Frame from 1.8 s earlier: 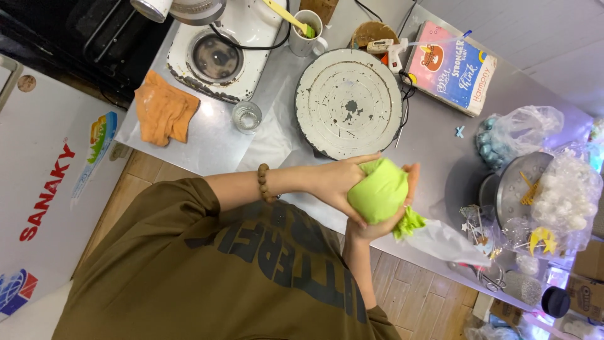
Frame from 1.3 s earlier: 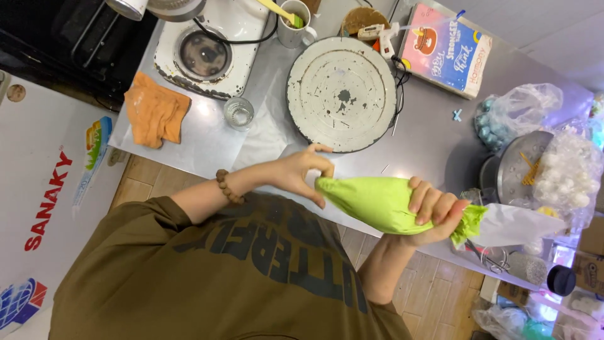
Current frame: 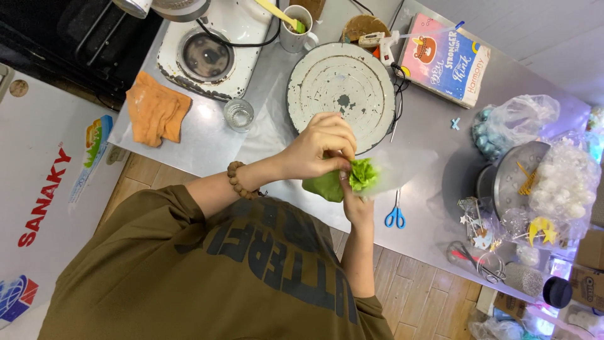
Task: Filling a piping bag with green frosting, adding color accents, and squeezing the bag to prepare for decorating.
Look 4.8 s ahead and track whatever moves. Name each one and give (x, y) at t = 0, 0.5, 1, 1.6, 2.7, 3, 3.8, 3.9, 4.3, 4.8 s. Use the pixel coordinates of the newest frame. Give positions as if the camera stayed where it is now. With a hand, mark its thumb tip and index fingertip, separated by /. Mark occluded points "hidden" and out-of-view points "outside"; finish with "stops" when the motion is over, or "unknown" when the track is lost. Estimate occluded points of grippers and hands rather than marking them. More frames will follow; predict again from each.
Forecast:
piping bag of green frosting: (336, 183) (352, 179) (355, 141) (356, 137) (355, 211) (362, 204) (351, 165) (341, 167) (351, 161) (349, 159)
left hand: (349, 173)/(347, 167) (352, 137)/(344, 130) (342, 82)/(325, 108) (349, 143)/(342, 159) (339, 162)/(351, 153) (334, 180)/(343, 159) (320, 188)/(324, 156) (315, 183)/(322, 154) (307, 185)/(331, 153) (318, 176)/(317, 131)
right hand: (345, 174)/(346, 167) (356, 176)/(369, 165) (376, 179)/(377, 171) (334, 156)/(335, 148) (342, 232)/(351, 219) (334, 214)/(340, 203) (310, 191)/(316, 178) (307, 191)/(315, 175) (308, 172)/(320, 156) (315, 181)/(323, 168)

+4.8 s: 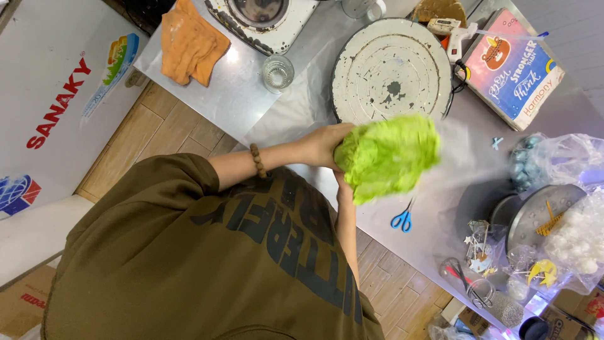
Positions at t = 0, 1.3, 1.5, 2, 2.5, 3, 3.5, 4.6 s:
piping bag of green frosting: (385, 159) (387, 161) (387, 162) (390, 161) (398, 167) (388, 181) (377, 171) (401, 169)
left hand: (350, 172)/(363, 123) (345, 177)/(378, 139) (344, 176)/(379, 138) (347, 177)/(379, 137) (355, 182)/(395, 122) (387, 179)/(421, 127) (393, 160)/(427, 102) (379, 189)/(409, 144)
right hand: (339, 168)/(351, 157) (352, 228)/(371, 218) (349, 204)/(368, 193) (338, 158)/(358, 147) (338, 156)/(358, 144) (355, 190)/(408, 154) (402, 175)/(403, 158) (455, 181)/(446, 174)

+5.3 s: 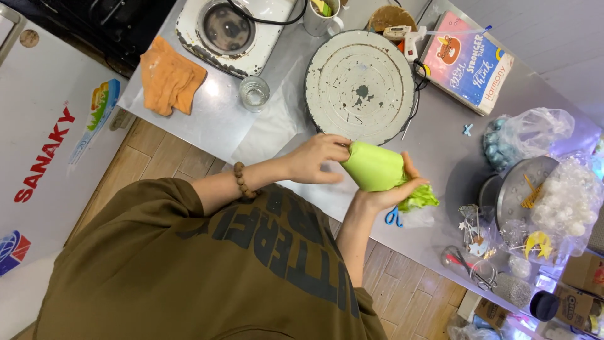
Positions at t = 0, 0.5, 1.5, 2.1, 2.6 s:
piping bag of green frosting: (377, 168) (362, 164) (395, 212) (378, 211) (372, 202)
left hand: (337, 168)/(349, 155) (351, 187)/(360, 173) (384, 244)/(400, 212) (347, 220)/(351, 191) (366, 224)/(368, 187)
right hand: (426, 185)/(405, 177) (382, 165)/(383, 141) (403, 216)/(421, 197) (438, 182)/(423, 204) (421, 180)/(400, 194)

